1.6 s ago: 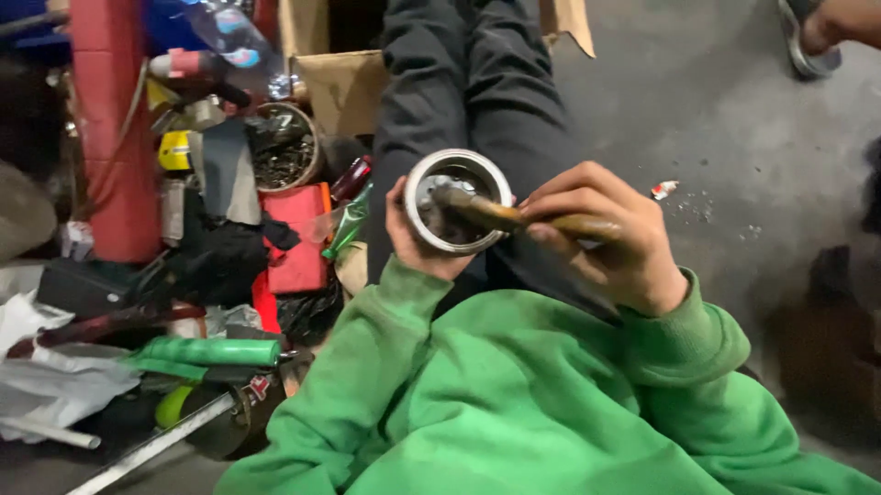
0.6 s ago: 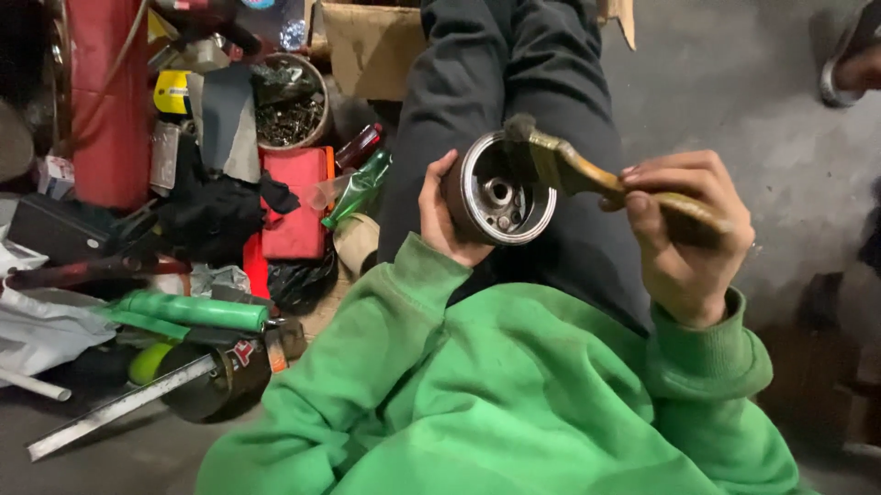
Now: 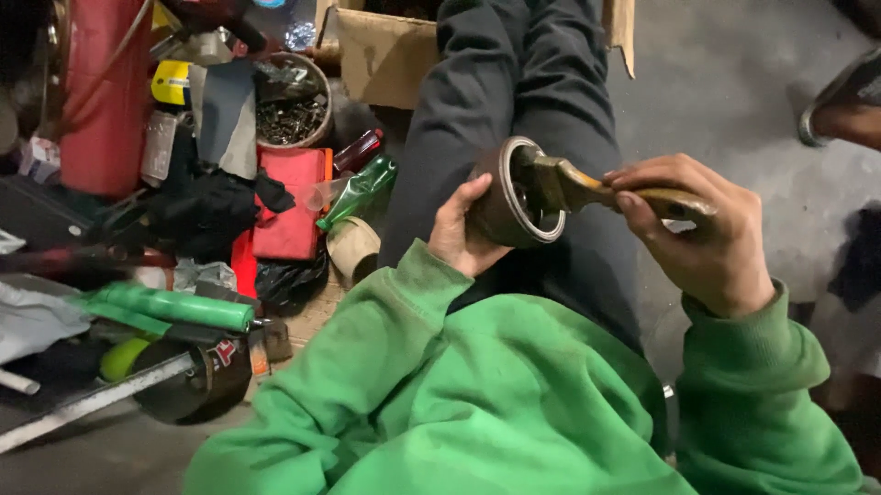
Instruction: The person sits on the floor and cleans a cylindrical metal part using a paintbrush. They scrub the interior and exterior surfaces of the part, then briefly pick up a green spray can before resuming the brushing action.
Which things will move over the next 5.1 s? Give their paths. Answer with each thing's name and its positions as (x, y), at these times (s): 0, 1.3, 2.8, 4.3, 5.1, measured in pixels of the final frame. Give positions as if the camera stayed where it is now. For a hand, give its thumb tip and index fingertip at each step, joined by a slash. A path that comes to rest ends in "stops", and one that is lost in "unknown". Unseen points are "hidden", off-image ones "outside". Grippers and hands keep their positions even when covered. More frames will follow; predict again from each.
cylindrical metal flywheel rotor: (516, 193) (514, 204) (516, 201) (495, 197) (498, 187)
wooden-handled paintbrush: (606, 193) (615, 250) (637, 185) (640, 245) (657, 258)
left hand: (489, 178)/(519, 170) (478, 165)/(513, 168) (477, 160)/(512, 164) (457, 164)/(492, 163) (437, 178)/(484, 168)
right hand: (617, 196)/(617, 188) (617, 267)/(617, 260) (641, 223)/(644, 192) (655, 232)/(636, 241) (684, 258)/(662, 261)

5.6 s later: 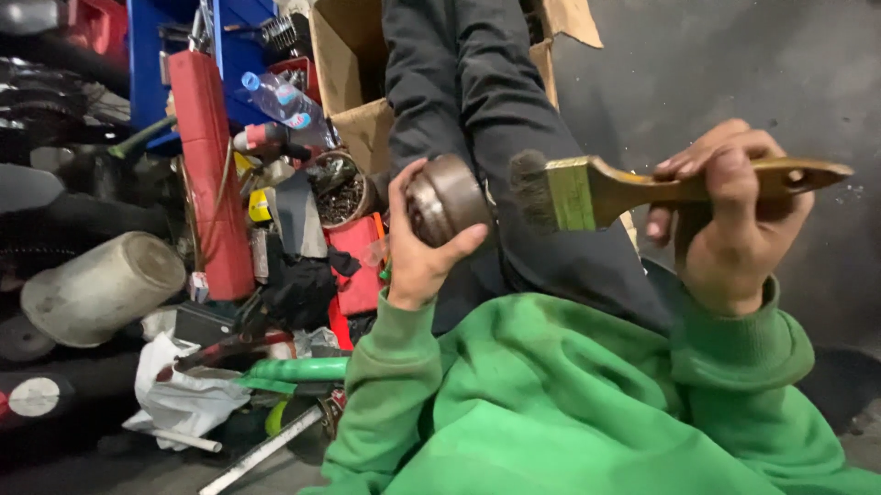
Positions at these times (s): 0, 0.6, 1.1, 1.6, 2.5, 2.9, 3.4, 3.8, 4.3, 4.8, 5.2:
cylindrical metal flywheel rotor: (447, 201) (540, 180) (518, 184) (485, 191) (489, 186) (499, 176) (533, 169) (550, 165) (558, 165) (551, 172) (550, 177)
wooden-handled paintbrush: (661, 187) (740, 154) (581, 126) (487, 134) (497, 133) (519, 121) (552, 110) (577, 103) (601, 99) stops
green plastic bottle: (385, 267) (385, 267) (385, 267) (385, 267) (403, 232) (411, 229) (366, 267) (441, 167) (389, 160) (389, 143) (398, 121)
left hand: (481, 227)/(423, 164) (559, 236)/(528, 136) (520, 220)/(485, 149) (476, 195)/(462, 155) (398, 261)/(373, 271) (391, 258)/(384, 275) (347, 261)/(328, 255) (454, 199)/(439, 137) (516, 187)/(512, 132) (524, 169)/(532, 122) (527, 162)/(541, 113)
right hand: (734, 151)/(700, 175) (865, 130)/(822, 154) (681, 127)/(646, 124) (486, 176)/(488, 162) (504, 163)/(506, 162) (515, 164)/(514, 151) (551, 142)/(538, 129) (578, 130)/(561, 124) (596, 115)/(583, 116) (591, 121)/(581, 122) (595, 123)/(585, 119)

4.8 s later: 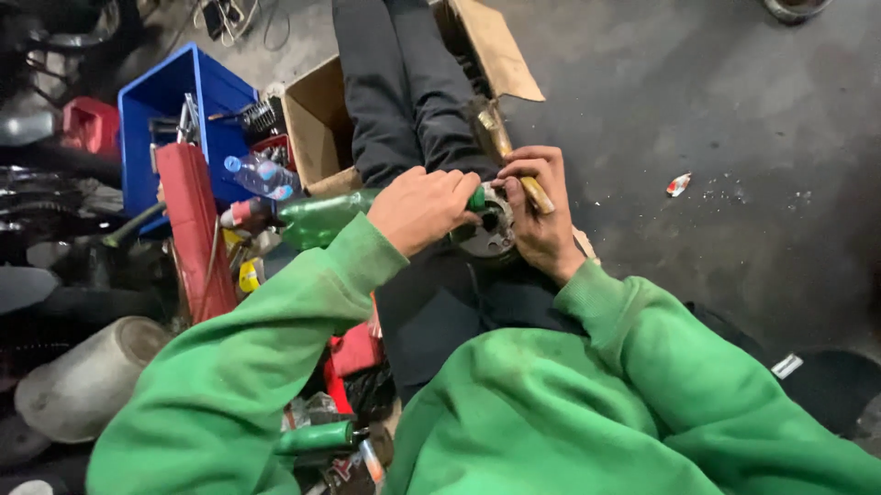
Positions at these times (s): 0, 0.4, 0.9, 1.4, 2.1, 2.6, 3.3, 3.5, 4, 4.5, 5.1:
cylindrical metal flywheel rotor: (487, 224) (488, 228) (486, 223) (479, 232) (496, 244) (496, 245) (513, 275) (542, 251) (487, 240) (501, 220) (509, 223)
wooden-handled paintbrush: (511, 157) (517, 156) (513, 148) (506, 167) (534, 173) (539, 177) (542, 180) (584, 155) (489, 162) (554, 178) (586, 145)
green plastic bottle: (344, 217) (350, 198) (362, 211) (366, 334) (387, 308) (379, 311) (364, 318) stops
left hand: (476, 222)/(474, 181) (478, 215)/(482, 172) (373, 228)/(368, 192) (339, 343)/(328, 346) (368, 321)/(348, 328) (375, 283)/(359, 264) (446, 184)/(508, 178) (400, 186)/(431, 169) (444, 210)/(495, 180) (438, 207)/(498, 182) (449, 205)/(495, 175)
right hand: (511, 178)/(505, 179) (516, 178)/(509, 176) (496, 185)/(503, 173) (495, 224)/(497, 190) (522, 242)/(532, 222) (523, 242)/(543, 231) (534, 267)/(564, 206) (565, 240)/(602, 175) (493, 231)/(499, 192) (578, 156)/(580, 161) (613, 81)/(614, 102)

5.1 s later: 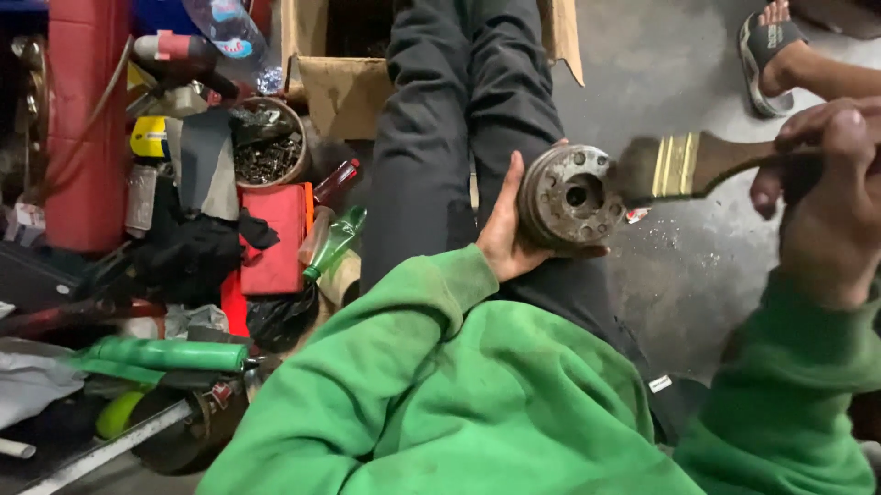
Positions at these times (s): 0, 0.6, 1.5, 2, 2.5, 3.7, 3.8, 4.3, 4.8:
wooden-handled paintbrush: (743, 157) (676, 182) (686, 239) (675, 215) (703, 189) (682, 193) (700, 199) (726, 191) (785, 170)
left hand: (517, 152)/(572, 141) (514, 151)/(586, 167) (513, 148)/(581, 164) (507, 150)/(576, 163) (506, 145)/(580, 158) (506, 148)/(580, 162) (507, 148)/(580, 165) (517, 147)/(586, 167) (516, 146)/(586, 161)
right hand: (846, 106)/(794, 126) (749, 146)/(725, 176) (753, 218)/(726, 237) (752, 212)/(730, 216) (769, 164)/(748, 173) (752, 201)/(719, 193) (769, 204)/(740, 198) (755, 219)/(740, 192) (809, 198)/(778, 176)

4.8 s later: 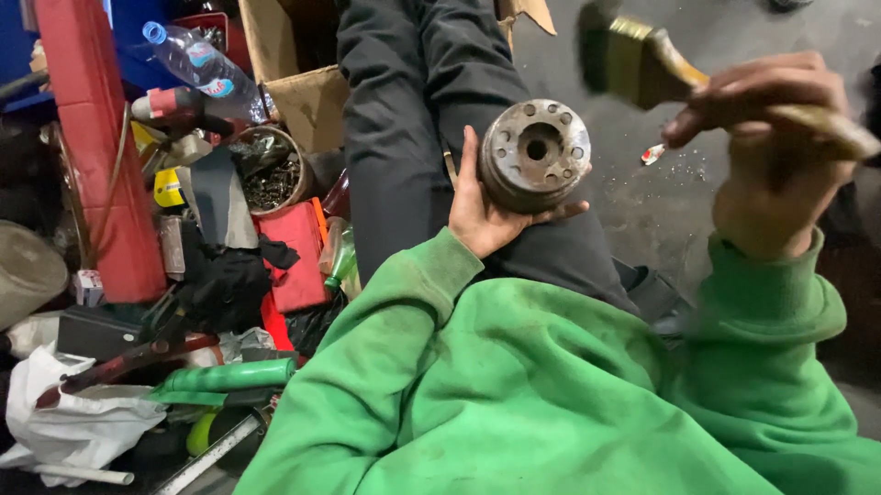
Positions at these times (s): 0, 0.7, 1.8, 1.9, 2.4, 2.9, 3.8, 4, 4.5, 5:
cylindrical metal flywheel rotor: (535, 155) (529, 163) (526, 160) (525, 156) (518, 160) (507, 161) (531, 159) (539, 155) stops
wooden-handled paintbrush: (716, 94) (680, 158) (649, 117) (636, 158) (696, 125) (687, 135) (659, 127) (696, 80) (577, 61) (523, 114)
left hand: (467, 127)/(548, 123) (470, 130)/(545, 128) (467, 127)/(553, 127) (468, 127)/(545, 127) (467, 131)/(534, 126) (457, 135)/(530, 126) (474, 133)/(541, 125) stops
right hand: (742, 120)/(715, 100) (772, 111)/(728, 137) (724, 120)/(692, 116) (716, 134)/(686, 137) (769, 90)/(737, 108) (759, 114)/(731, 128) (717, 98)/(700, 115) (741, 47)/(723, 73) outside/(584, 39) (505, 86)/(513, 93)

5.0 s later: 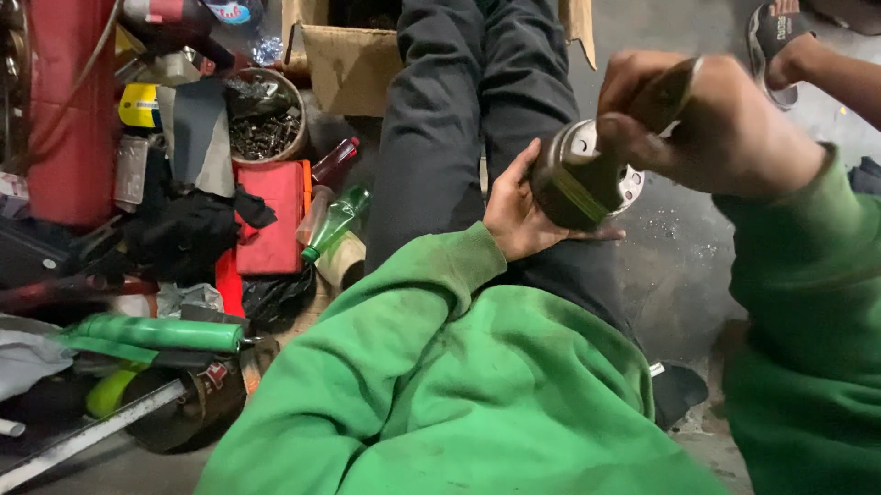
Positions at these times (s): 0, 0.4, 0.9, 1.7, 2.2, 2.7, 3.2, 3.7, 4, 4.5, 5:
cylindrical metal flywheel rotor: (586, 175) (586, 167) (582, 172) (566, 178) (563, 173) (572, 173) (575, 176) (569, 174) (566, 178) (575, 175) (581, 177)
wooden-handled paintbrush: (622, 138) (670, 166) (678, 149) (707, 218) (764, 208) (758, 231) (776, 212) (761, 239) (722, 265) (729, 232) (742, 211)
left hand: (538, 142)/(593, 149) (535, 142)/(588, 144) (536, 142)/(591, 144) (524, 148)/(564, 151) (525, 148)/(573, 151) (528, 144)/(579, 151) (530, 138)/(592, 148) (524, 139)/(578, 147) (521, 143)/(575, 150) (529, 141)/(587, 148) (534, 141)/(593, 151)
right hand: (614, 106)/(620, 115) (737, 131)/(714, 115) (761, 93)/(734, 100) (790, 207)/(774, 210) (809, 193)/(796, 205) (828, 226)/(808, 226) (840, 222)/(825, 231) (814, 244)/(800, 256) (771, 254)/(761, 270) (762, 234)/(751, 239) (778, 225)/(766, 244)

